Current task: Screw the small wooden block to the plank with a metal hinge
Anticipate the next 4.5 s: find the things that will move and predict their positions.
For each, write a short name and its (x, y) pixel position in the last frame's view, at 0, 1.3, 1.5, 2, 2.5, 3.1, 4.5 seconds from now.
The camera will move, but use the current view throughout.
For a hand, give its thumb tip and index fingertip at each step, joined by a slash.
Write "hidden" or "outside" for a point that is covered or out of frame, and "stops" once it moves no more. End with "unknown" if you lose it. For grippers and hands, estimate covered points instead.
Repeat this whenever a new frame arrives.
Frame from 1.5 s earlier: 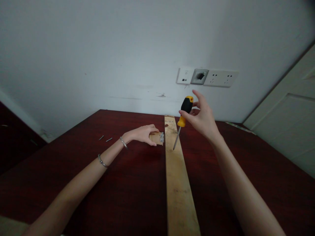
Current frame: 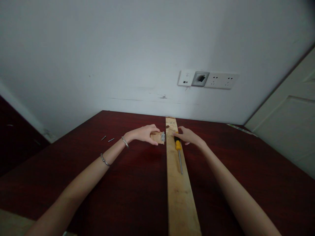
small wooden block: (157, 138) (157, 139) (157, 139) (158, 138) (157, 139) (94, 140) hidden
metal hinge: (163, 137) (164, 138) (164, 138) (165, 136) (169, 129) (148, 133) (138, 139)
left hand: (158, 146)/(160, 134) (157, 147)/(162, 134) (157, 148)/(162, 135) (158, 147)/(162, 134) (156, 147)/(159, 134) (97, 145)/(97, 138) (101, 144)/(106, 141)
right hand: (173, 133)/(177, 128) (163, 137)/(165, 138) (163, 137)/(164, 138) (164, 135)/(164, 136) (168, 129)/(169, 129) (148, 132)/(149, 131) (138, 139)/(138, 138)

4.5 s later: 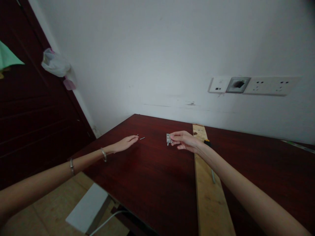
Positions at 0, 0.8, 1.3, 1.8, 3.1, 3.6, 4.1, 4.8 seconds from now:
metal hinge: (169, 138) (166, 140) (165, 141) (166, 140) (165, 142) (164, 142) (164, 141) (164, 140)
left hand: (137, 138)/(139, 138) (161, 134)/(167, 135) (161, 134)/(165, 135) (161, 134)/(167, 133) unknown
right hand: (168, 138)/(168, 138) (165, 139)/(165, 140) (164, 141)/(165, 142) (166, 141)/(166, 140) (168, 146)/(164, 146) (167, 148)/(165, 148) (165, 143)/(163, 142) (166, 143)/(165, 142)

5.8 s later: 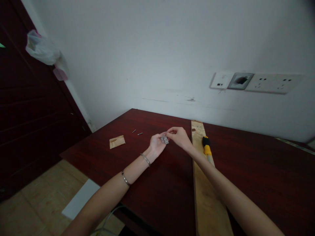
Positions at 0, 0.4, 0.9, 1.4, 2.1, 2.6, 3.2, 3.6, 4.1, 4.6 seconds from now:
metal hinge: (164, 140) (163, 139) (163, 140) (163, 138) (164, 136) (169, 129) (171, 130) (171, 131) stops
right hand: (167, 134)/(166, 135) (165, 136)/(162, 136) (162, 136)/(161, 135) (163, 136)/(161, 134) (165, 133)/(165, 132) (169, 127)/(171, 126) (171, 128)/(172, 127) stops

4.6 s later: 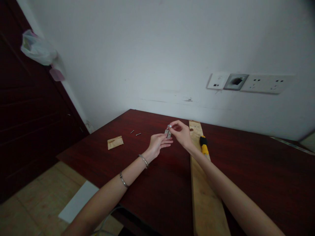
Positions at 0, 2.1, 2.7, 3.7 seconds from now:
yellow and black screwdriver: (205, 150) (205, 150) (205, 150) (222, 152)
metal hinge: (168, 132) (125, 131) stops
long wooden plank: (203, 177) (203, 177) (203, 177) (219, 175)
left hand: (167, 135)/(169, 136) (125, 133)/(125, 134) (125, 133)/(125, 132) (184, 142)/(198, 142)
right hand: (169, 128)/(170, 127) (138, 140)/(140, 137) (156, 131)/(158, 130) (213, 140)/(215, 142)

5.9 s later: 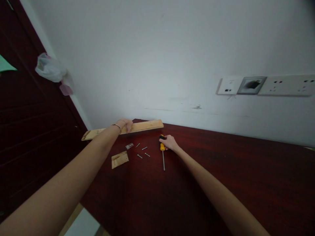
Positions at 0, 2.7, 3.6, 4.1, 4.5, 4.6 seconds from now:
yellow and black screwdriver: (162, 148) (160, 138) stops
right hand: (159, 141)/(161, 141) (175, 129)/(176, 127) (218, 152)/(219, 147) (208, 144)/(206, 139) (176, 125)/(175, 122) (163, 125)/(162, 122)

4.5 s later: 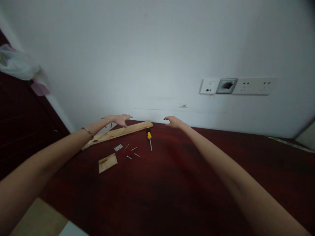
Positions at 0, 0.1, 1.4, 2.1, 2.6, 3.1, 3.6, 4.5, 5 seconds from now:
long wooden plank: (118, 132) (118, 132) (106, 134) (113, 115) (171, 147) (210, 183) (215, 189) (212, 181) (210, 179)
left hand: (127, 129)/(132, 117) (105, 132)/(114, 121) unknown
right hand: (164, 124)/(164, 121) (152, 124)/(151, 121) (129, 132)/(130, 130) (135, 124)/(134, 112) (172, 160)/(181, 137) (196, 197)/(214, 178) (197, 195)/(212, 181) (199, 192)/(218, 181) (197, 190)/(216, 180)

